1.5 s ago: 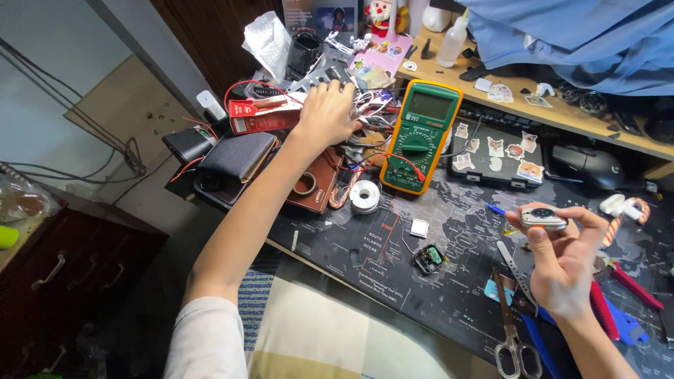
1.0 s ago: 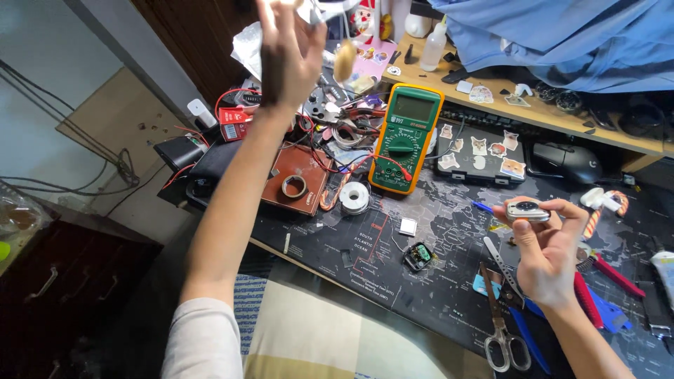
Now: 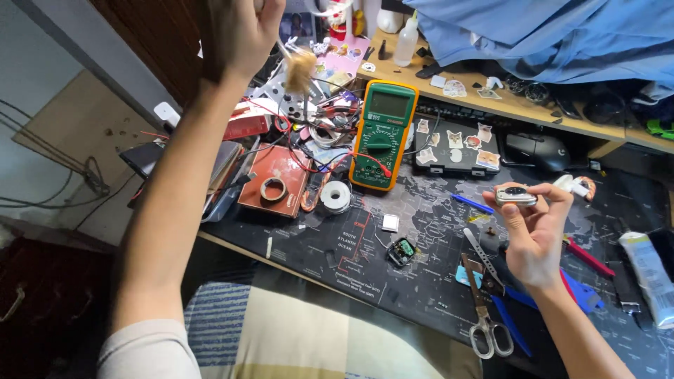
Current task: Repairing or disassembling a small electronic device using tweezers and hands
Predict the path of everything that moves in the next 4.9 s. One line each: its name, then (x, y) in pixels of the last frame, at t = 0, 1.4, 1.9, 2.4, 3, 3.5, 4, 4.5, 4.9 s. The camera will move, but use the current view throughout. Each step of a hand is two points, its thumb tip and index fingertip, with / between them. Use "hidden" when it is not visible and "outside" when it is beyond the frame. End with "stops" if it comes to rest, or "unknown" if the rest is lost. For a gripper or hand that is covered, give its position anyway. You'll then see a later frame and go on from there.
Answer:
silver smartwatch body: (515, 195) (348, 16) (572, 88) (524, 193) (506, 202) (498, 212) (481, 212) stops
white cartoon-print power bank: hidden (184, 21) (426, 185) (429, 159) (428, 179) (430, 175) stops
short white charging cable: (321, 15) hidden (454, 179) (454, 212) (457, 212) (460, 206) (452, 205) stops
small brown plush toy: (300, 72) (322, 110) (337, 143) stops
left hand: outside/(258, 3) (169, 50)/(195, 39) (441, 198)/(446, 180) (443, 203)/(454, 171) (429, 218)/(431, 220) (480, 192)/(490, 186) (467, 184)/(480, 181) (476, 235)/(478, 194) (476, 228)/(478, 194)
right hand: (508, 206)/(530, 194) (337, 17)/(351, 7) (561, 95)/(595, 85) (503, 207)/(542, 195) (488, 219)/(518, 205) (508, 221)/(496, 201) (484, 212)/(470, 198) (490, 212)/(464, 189) (497, 213)/(467, 183)

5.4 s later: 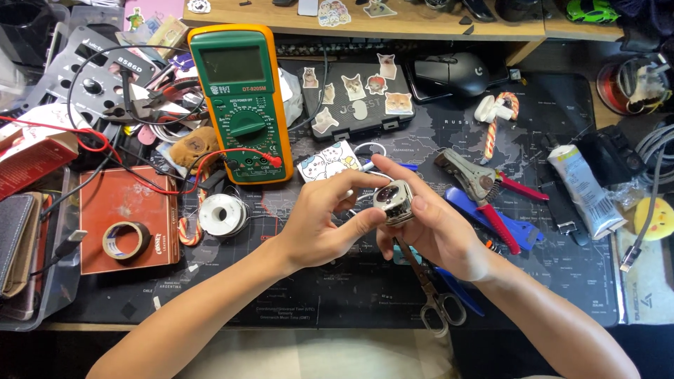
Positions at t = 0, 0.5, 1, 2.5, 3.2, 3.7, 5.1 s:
silver smartwatch body: (393, 201) (393, 201) (392, 199) (382, 198) (395, 177) (391, 191) (392, 190)
short white charging cable: (364, 194) (365, 193) (367, 193) (364, 170) (363, 191) (366, 208) (370, 209)
left hand: (385, 214)/(386, 183) (385, 215)/(386, 182) (384, 212)/(388, 183) (384, 214)/(373, 209) (341, 174)/(352, 165) (371, 185)/(382, 181) (360, 182)/(377, 180)
right hand: (419, 206)/(378, 162) (420, 206)/(379, 165) (417, 204)/(379, 161) (397, 205)/(377, 158) (407, 187)/(402, 176) (396, 203)/(398, 189) (396, 203)/(397, 190)

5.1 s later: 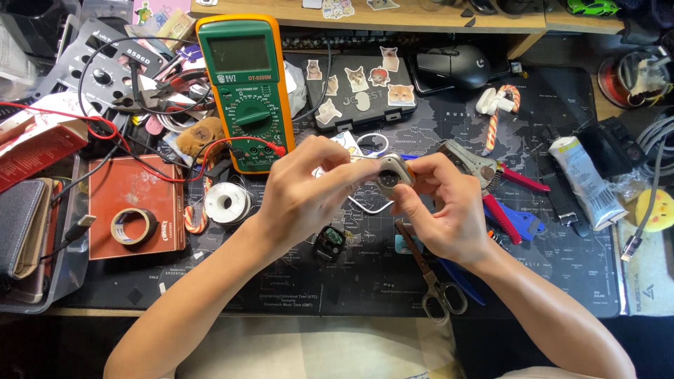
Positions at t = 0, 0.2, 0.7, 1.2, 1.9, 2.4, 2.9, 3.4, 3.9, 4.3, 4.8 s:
short white charging cable: (371, 193) (370, 192) (390, 159) stops
left hand: (361, 166)/(378, 163) (366, 167)/(380, 161) (377, 178)/(391, 168) (379, 176)/(387, 168) (382, 182)/(382, 172) (381, 183)/(383, 172) (380, 183)/(382, 172) (378, 182)/(379, 172) (376, 178)/(376, 171) (376, 176)/(375, 170) (375, 173)/(377, 168)

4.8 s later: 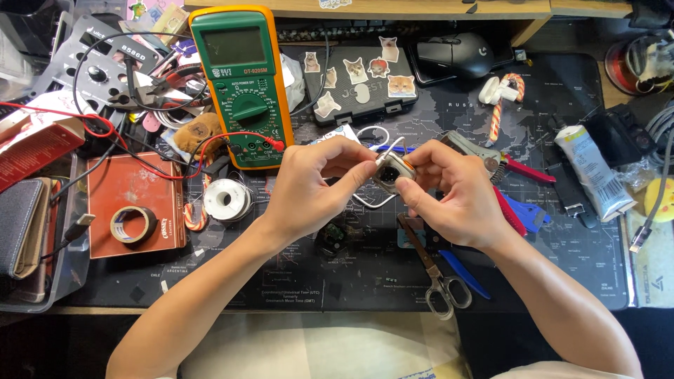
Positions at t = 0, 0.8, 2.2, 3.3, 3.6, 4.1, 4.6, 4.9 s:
short white charging cable: (388, 151) (388, 152) (386, 151) (378, 141) (381, 144) (377, 140) (373, 138) (371, 138)
left hand: (373, 166)/(375, 162) (375, 170)/(376, 164) (379, 170)/(375, 166) (381, 196)/(391, 148) (381, 195)/(392, 157) (382, 191)/(391, 152) stops
right hand: (401, 184)/(399, 171) (401, 185)/(399, 173) (399, 185)/(395, 173) (398, 178)/(392, 179) (396, 184)/(388, 170) (395, 200)/(391, 154) stops

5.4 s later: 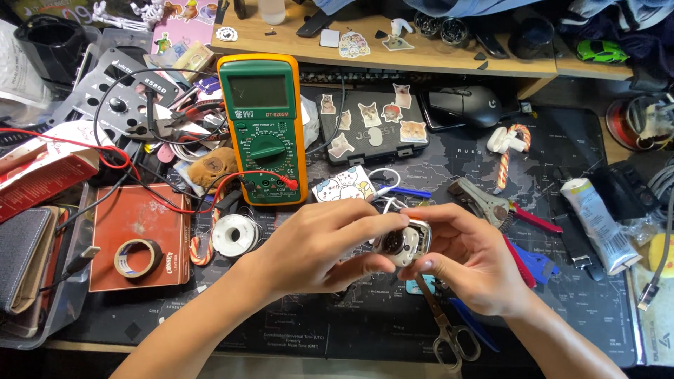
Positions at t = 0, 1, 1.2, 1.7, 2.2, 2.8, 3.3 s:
silver smartwatch body: (402, 241) (401, 241) (403, 241) (406, 231) (419, 234) stops
short white charging cable: (389, 200) (392, 201) (395, 202) (391, 198) (402, 201) stops
left hand: (389, 268)/(402, 224) (383, 259)/(405, 219) (381, 259)/(404, 222) (394, 253)/(406, 217) (404, 255)/(412, 221) (397, 233)/(402, 204) (400, 232)/(414, 217)
right hand: (412, 261)/(405, 216) (417, 265)/(407, 219) (422, 264)/(408, 219) (407, 251)/(403, 198) (408, 239)/(404, 215) (407, 240)/(404, 207) (408, 235)/(404, 207)

